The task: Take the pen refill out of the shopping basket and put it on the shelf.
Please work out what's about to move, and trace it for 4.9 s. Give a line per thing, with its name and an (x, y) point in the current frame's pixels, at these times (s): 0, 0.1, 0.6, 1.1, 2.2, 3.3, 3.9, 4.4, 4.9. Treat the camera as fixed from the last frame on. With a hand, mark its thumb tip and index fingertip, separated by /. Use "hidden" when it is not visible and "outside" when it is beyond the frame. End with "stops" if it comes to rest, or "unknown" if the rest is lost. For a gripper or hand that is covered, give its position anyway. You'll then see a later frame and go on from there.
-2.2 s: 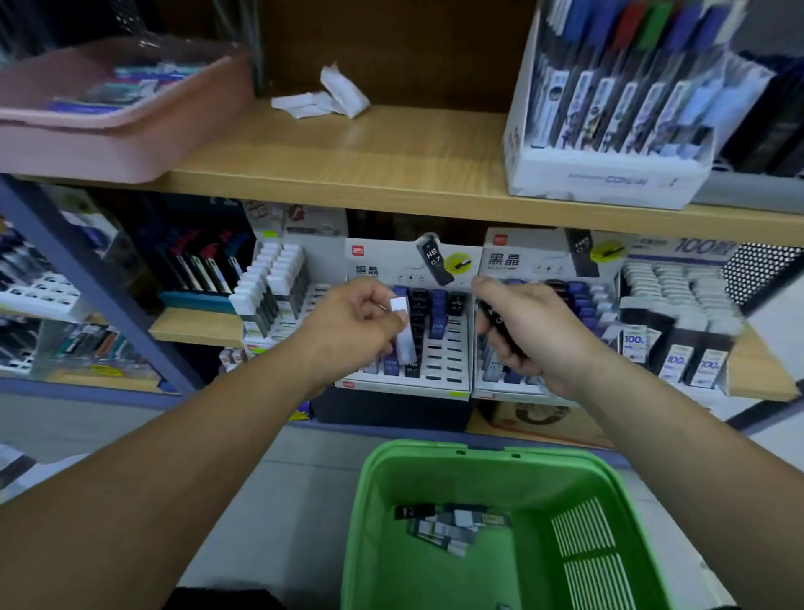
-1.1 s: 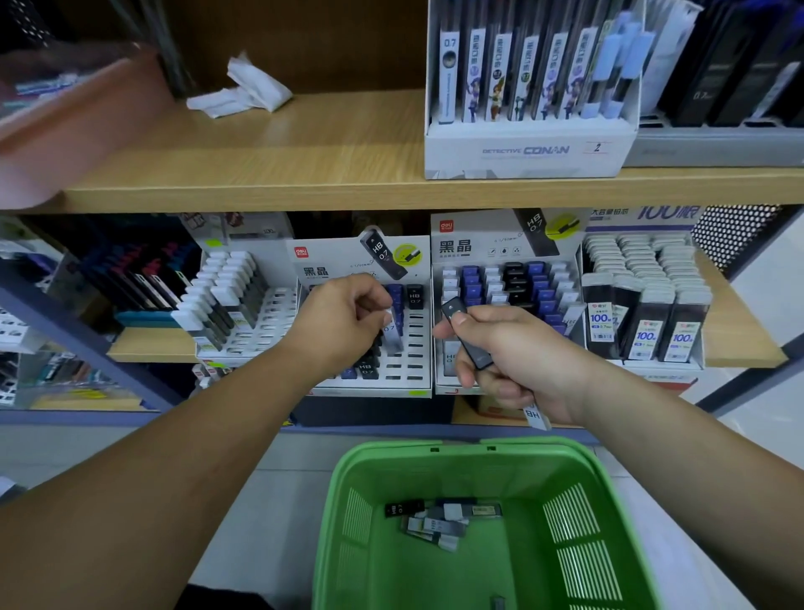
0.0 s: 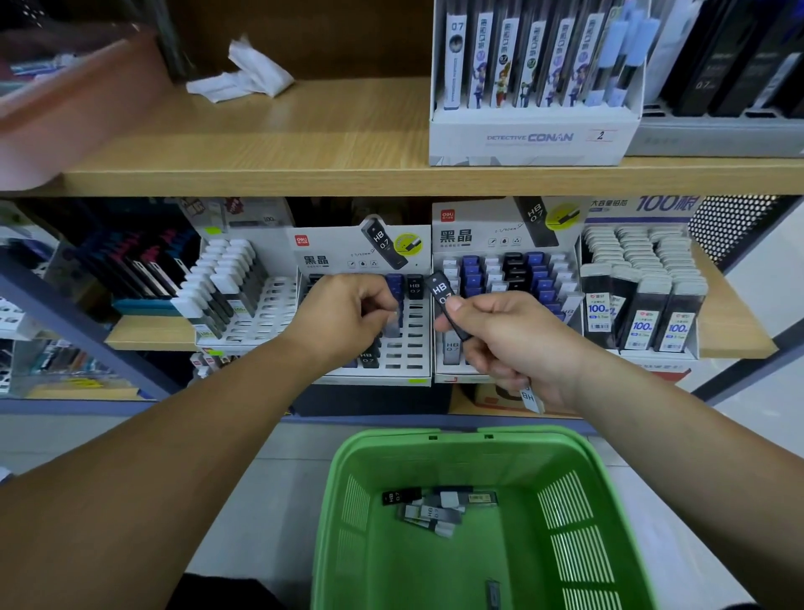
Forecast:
black HB lead case: (447, 306) (444, 308) (437, 307) (428, 308) (412, 291) stops
light grey HB lead case: (529, 396) (527, 399) (524, 402) (525, 398) (517, 378) (390, 328) stops
left hand: (387, 314)/(391, 315) (385, 308)/(389, 310) (376, 309)/(382, 309) (385, 284)/(398, 277) (405, 288)/(415, 282) (373, 322)/(379, 318) (412, 333)/(418, 327) (450, 545)/(451, 549) (428, 558)/(426, 550)
right hand: (450, 299)/(438, 327) (448, 310)/(436, 333) (446, 323)/(430, 337) (440, 326)/(433, 340) (499, 292)/(475, 301) (440, 331)/(457, 361) (463, 419)/(478, 437) (501, 588)/(519, 609) (492, 609)/(508, 606)

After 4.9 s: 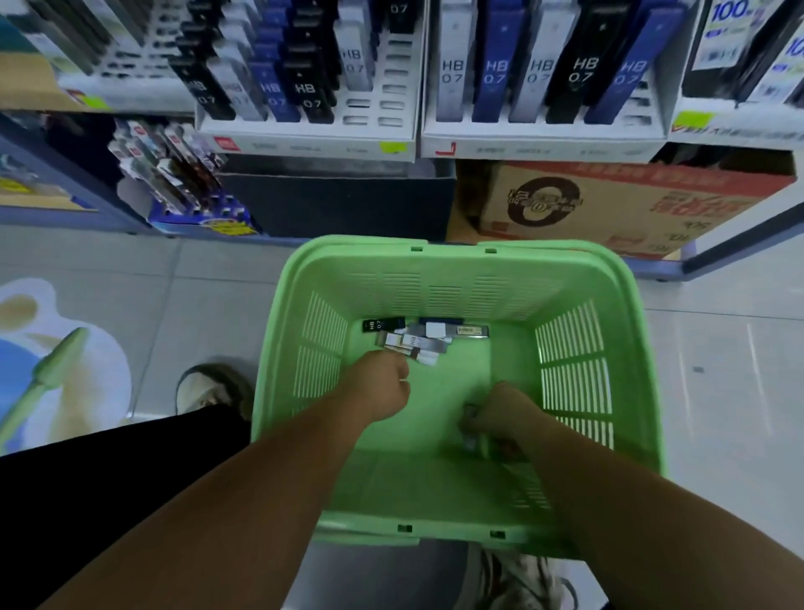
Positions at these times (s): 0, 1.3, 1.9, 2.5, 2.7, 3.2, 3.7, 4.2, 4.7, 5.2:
white-capped clear lead case: hidden hidden hidden (387, 336) (389, 337) (440, 321) (431, 347) (396, 317) (365, 299) outside
white-capped clear lead case: hidden hidden hidden (388, 366) (391, 363) (424, 340) (417, 362) (396, 339) (370, 330) (151, 74)
white-capped clear lead case: (457, 331) (443, 338) (447, 349) (458, 332) (442, 334) (477, 355) (480, 375) (509, 335) (547, 309) outside
blue HB lead case: (441, 322) (441, 322) (441, 322) (441, 322) (441, 322) (446, 321) (429, 354) (416, 340) (413, 341) outside
black HB lead case: (383, 325) (396, 361) hidden hidden hidden hidden hidden hidden (320, 430) (32, 359)
light grey HB lead case: (470, 425) (456, 375) (465, 395) (475, 416) (475, 416) (475, 416) (470, 404) (492, 361) (517, 313) (450, 43)
left hand: (406, 382)/(405, 375) (416, 394)/(390, 359) (408, 387)/(391, 372) (394, 379)/(396, 368) (401, 387)/(400, 375) (436, 340)/(430, 338) (420, 364)/(407, 358) (415, 352)/(411, 349) (403, 354)/(393, 338) (260, 112)/(236, 145)
right hand: (468, 429)/(485, 427) (444, 366)/(449, 348) (447, 370)/(458, 364) (449, 355)/(458, 341) (416, 359)/(434, 342) (463, 375)/(475, 375) (461, 396)/(477, 395) (489, 347)/(491, 361) (487, 327)/(505, 337) (371, 71)/(412, 55)

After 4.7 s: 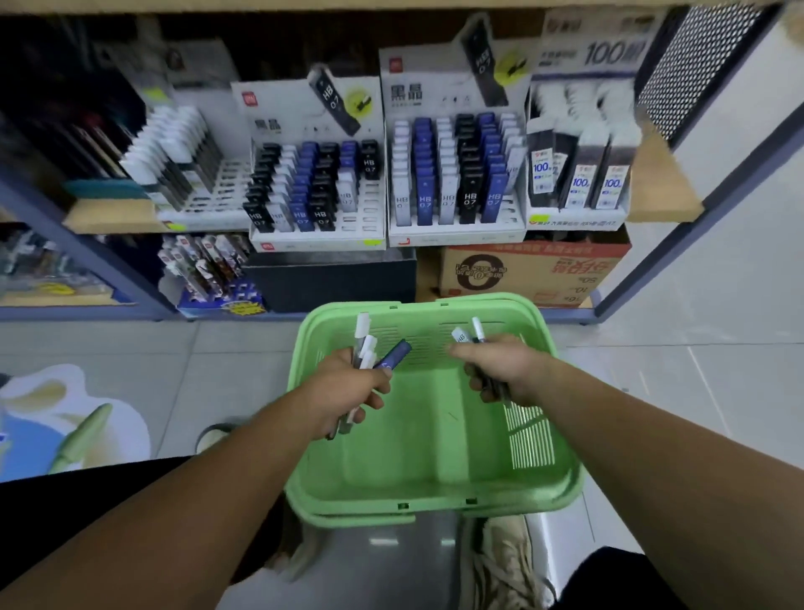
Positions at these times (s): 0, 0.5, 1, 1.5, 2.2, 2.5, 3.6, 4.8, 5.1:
white-capped clear lead case: (359, 340) (265, 185) (272, 170) (268, 126) (295, 129) (314, 139) (298, 165) (149, 144) (152, 153)
white-capped clear lead case: (364, 361) (278, 223) (286, 208) (295, 167) (311, 181) (324, 186) (303, 207) (109, 200) (84, 215)
white-capped clear lead case: hidden hidden hidden hidden hidden hidden hidden (98, 181) (67, 199)
white-capped clear lead case: (479, 333) (410, 193) (402, 163) (379, 166) (407, 124) (410, 127) (349, 120) (178, 90) (169, 84)
blue HB lead case: (393, 356) (332, 222) (336, 210) (346, 163) (360, 187) (368, 199) (343, 212) (142, 187) (110, 199)
black HB lead case: (334, 428) (238, 335) (251, 298) (279, 243) (280, 252) (288, 257) (236, 287) (114, 288) (88, 288)
light grey HB lead case: (462, 340) (396, 204) (386, 180) (366, 175) (388, 148) (393, 152) (329, 134) (161, 109) (158, 103)
left hand: (388, 376)/(380, 367) (321, 234)/(308, 247) (319, 219)/(311, 220) (332, 160)/(330, 166) (350, 173)/(352, 178) (363, 186)/(362, 190) (345, 223)/(334, 236) (148, 181)/(143, 217) (125, 196)/(117, 221)
right hand: (444, 352)/(459, 360) (364, 215)/(381, 205) (353, 181)/(360, 180) (339, 187)/(356, 198) (351, 130)/(361, 149) (356, 140)/(364, 150) (299, 149)/(298, 137) (136, 128)/(142, 117) (142, 122)/(153, 117)

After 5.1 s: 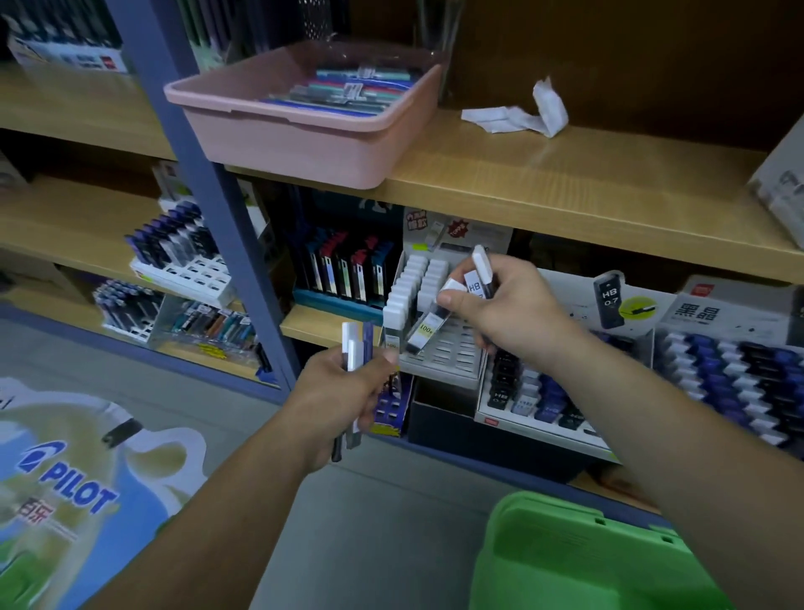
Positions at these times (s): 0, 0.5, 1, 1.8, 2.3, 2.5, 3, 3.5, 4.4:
white-capped clear lead case: (354, 365) (361, 372) (374, 368) (432, 358) (449, 325) (430, 334) (417, 313) (426, 330) (419, 331)
white-capped clear lead case: (345, 346) (357, 353) (369, 352) (363, 360) (359, 364) (369, 362) (359, 356) (345, 358) (335, 344)
white-capped clear lead case: (484, 268) (445, 286) (433, 299) (475, 279) (500, 265) (478, 275) (485, 283) (460, 290) (431, 309)
blue HB lead case: (368, 343) (378, 352) (391, 354) (439, 375) (375, 353) (383, 348) (369, 341) (354, 343) (336, 329)
black HB lead case: (338, 447) (341, 452) (346, 455) (358, 461) (355, 453) (354, 450) (353, 441) (344, 445) (365, 420)
light grey HB lead case: (475, 287) hidden hidden (469, 297) (493, 280) (471, 291) (472, 307) (457, 307) hidden
left hand: (395, 354)/(381, 378) (403, 375)/(398, 380) (411, 378)/(405, 383) (450, 410)/(441, 405) (391, 367)/(385, 378) (412, 358)/(408, 374) (400, 346)/(401, 356) (382, 342)/(388, 369) (366, 314)/(371, 346)
right hand: (441, 293)/(453, 290) (439, 300)/(440, 288) (421, 313)/(430, 314) (440, 303)/(446, 301) (466, 284)/(472, 286) (443, 293)/(449, 290) (435, 301)/(438, 289) (440, 311)/(440, 303) (424, 322)/(430, 316)

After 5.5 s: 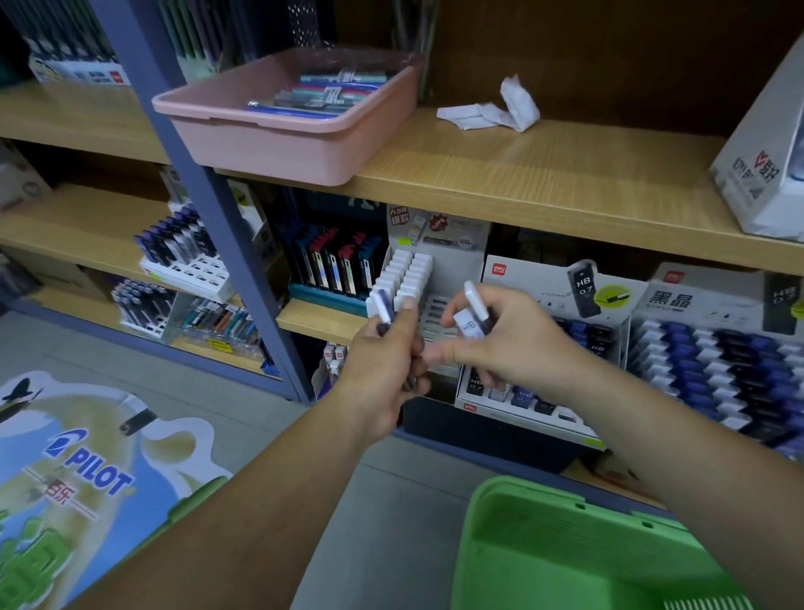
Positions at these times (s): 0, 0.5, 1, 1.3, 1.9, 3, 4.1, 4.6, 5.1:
white-capped clear lead case: (381, 309) (427, 351) (442, 325) (433, 329) (395, 324) stops
white-capped clear lead case: (477, 306) (471, 310) (521, 266) (493, 276) (436, 281) (474, 288) (487, 320) (482, 312) (444, 323)
blue HB lead case: (388, 306) (404, 346) (419, 387) (365, 339) hidden (398, 366) (432, 366) (387, 350) (379, 369)
light grey HB lead case: (469, 326) (465, 329) (511, 297) (484, 291) (431, 300) (454, 316) (456, 350) (399, 335) (383, 326)
left hand: (414, 299)/(420, 330) (467, 366)/(443, 386) (444, 398)/(415, 413) (393, 337)/(400, 354) (369, 312)/(382, 352) (448, 361)/(441, 372) (473, 403)/(467, 382) (437, 364)/(416, 363) (423, 338)/(420, 351)
right hand: (423, 353)/(446, 324) (437, 345)/(429, 328) (471, 287)/(474, 288) (453, 289)/(460, 291) (407, 302)/(410, 290) (428, 264)/(433, 286) (477, 275)/(445, 310) (471, 284)/(477, 286) (437, 297)/(441, 306)

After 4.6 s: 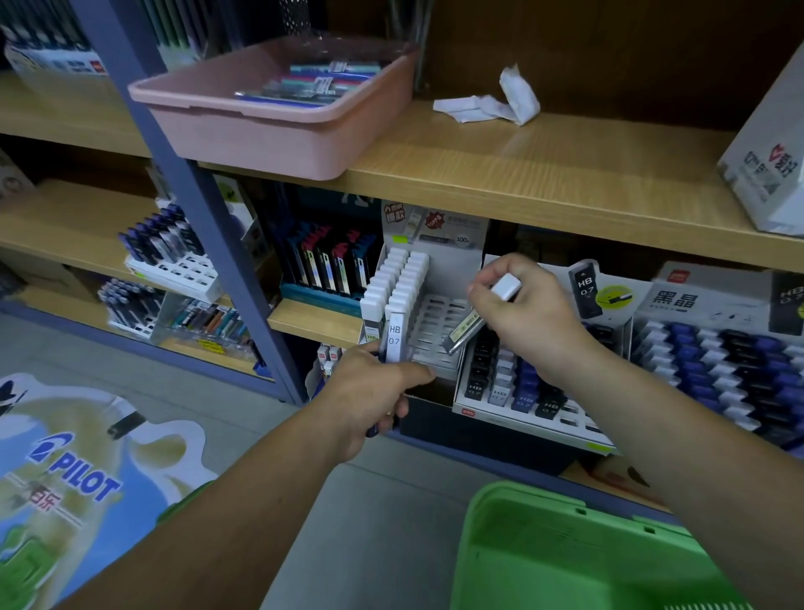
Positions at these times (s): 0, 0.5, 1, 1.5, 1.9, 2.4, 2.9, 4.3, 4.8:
white-capped clear lead case: (481, 313) (442, 325) (461, 303) (425, 321) (436, 282) (441, 278) stops
blue HB lead case: (382, 352) (374, 372) (375, 383) (358, 383) (358, 385) (362, 382) (363, 380) (384, 390) (604, 525)
light grey HB lead case: (394, 337) (378, 328) (383, 334) (366, 339) (367, 338) (369, 334) (371, 332) (413, 345) (689, 492)
left hand: (434, 368)/(413, 366) (420, 340)/(417, 354) (419, 354)/(410, 363) (399, 356)/(391, 361) (400, 358)/(392, 362) (404, 355)/(398, 359) (403, 352)/(398, 355) (453, 361)/(449, 361) (713, 530)/(722, 511)
right hand: (470, 284)/(476, 286) (434, 298)/(438, 307) (467, 290)/(478, 273) (433, 303)/(434, 295) (444, 271)/(445, 263) (451, 273)/(447, 268) (451, 263)/(448, 262) (415, 289)/(408, 314) (689, 463)/(649, 431)

